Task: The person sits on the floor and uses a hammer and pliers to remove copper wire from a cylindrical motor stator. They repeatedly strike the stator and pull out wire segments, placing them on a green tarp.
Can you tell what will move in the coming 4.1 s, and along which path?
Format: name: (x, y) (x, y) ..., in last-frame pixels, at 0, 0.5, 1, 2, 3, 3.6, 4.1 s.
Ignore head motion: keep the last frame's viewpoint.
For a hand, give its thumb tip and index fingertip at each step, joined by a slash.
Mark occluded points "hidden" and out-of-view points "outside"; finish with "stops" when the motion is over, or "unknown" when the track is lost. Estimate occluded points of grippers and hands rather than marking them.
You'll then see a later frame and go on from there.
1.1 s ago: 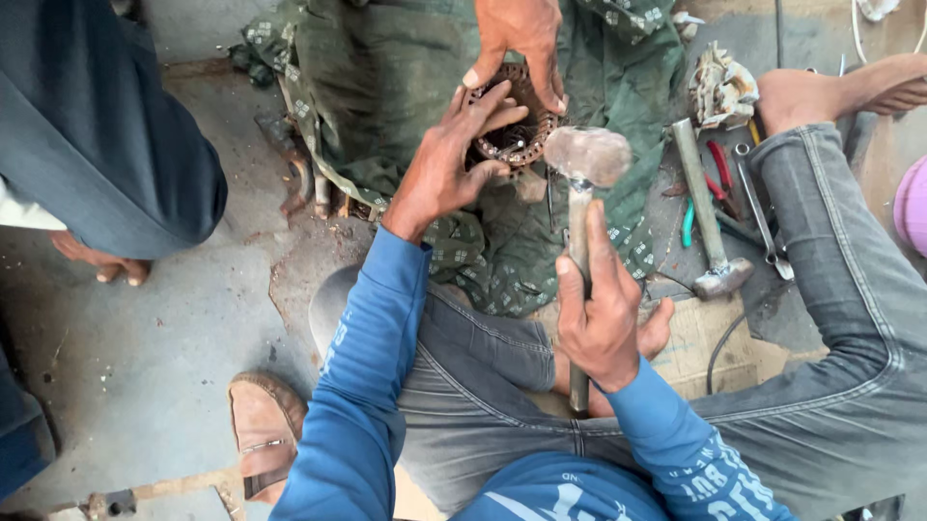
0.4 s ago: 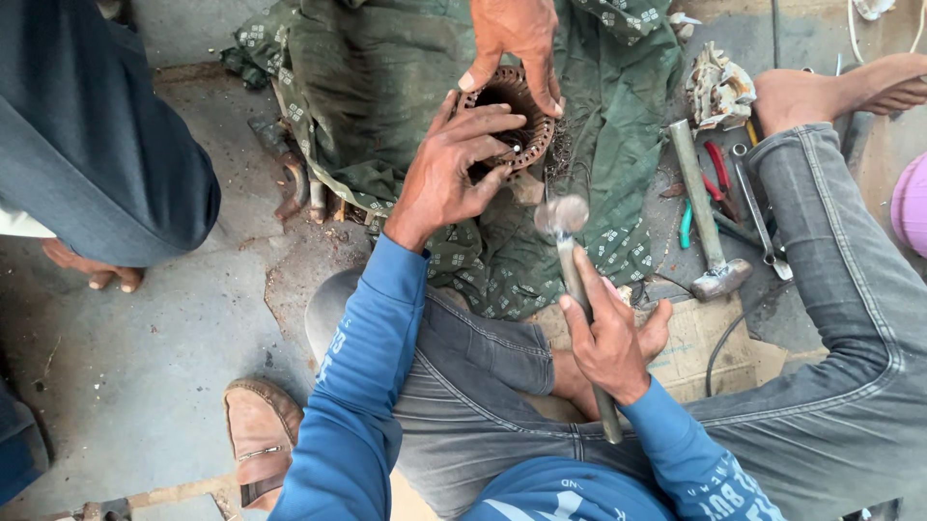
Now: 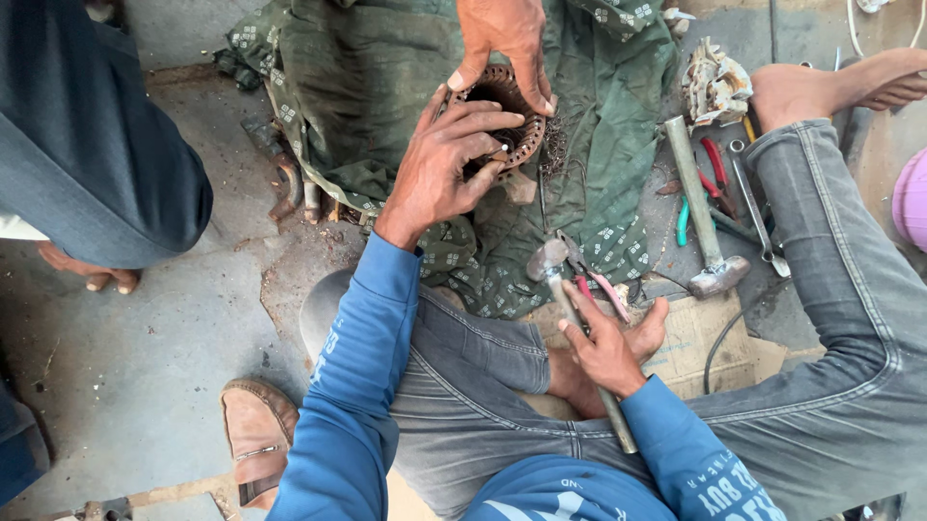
small hammer with metal handle: (569, 310) (585, 307) (588, 304) (615, 340) stops
pliers with pink and red handles: (587, 275) (587, 275) (587, 275) hidden (614, 278) (607, 244) (544, 207)
left hand: (498, 170)/(493, 159) (511, 164)/(508, 150) (514, 163)/(514, 155) (485, 133)/(477, 127) (513, 163)/(517, 148) (489, 159)/(495, 142) (475, 156)/(483, 139)
right hand: (560, 324)/(562, 279) (572, 308)/(578, 268) (567, 311)/(583, 268) (495, 157)/(499, 150) (615, 287)/(627, 263) (632, 278)/(610, 251) (535, 256)/(519, 224)

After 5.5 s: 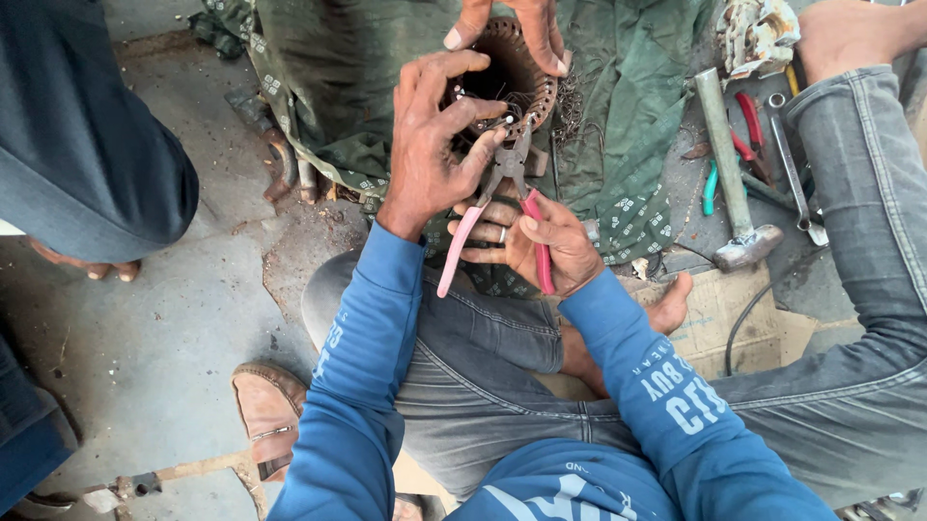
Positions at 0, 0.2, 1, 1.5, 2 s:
pliers with pink and red handles: (503, 188) (518, 190) (536, 189) (559, 244) (547, 295)
left hand: (501, 136)/(497, 110) (507, 131)/(505, 101) (520, 135)/(499, 57) (526, 140)/(511, 119) (539, 134)/(535, 100)
right hand: (520, 212)/(471, 171) (532, 208)/(490, 182) (527, 205)/(506, 205) (552, 267)/(536, 265) (534, 313)/(546, 301)

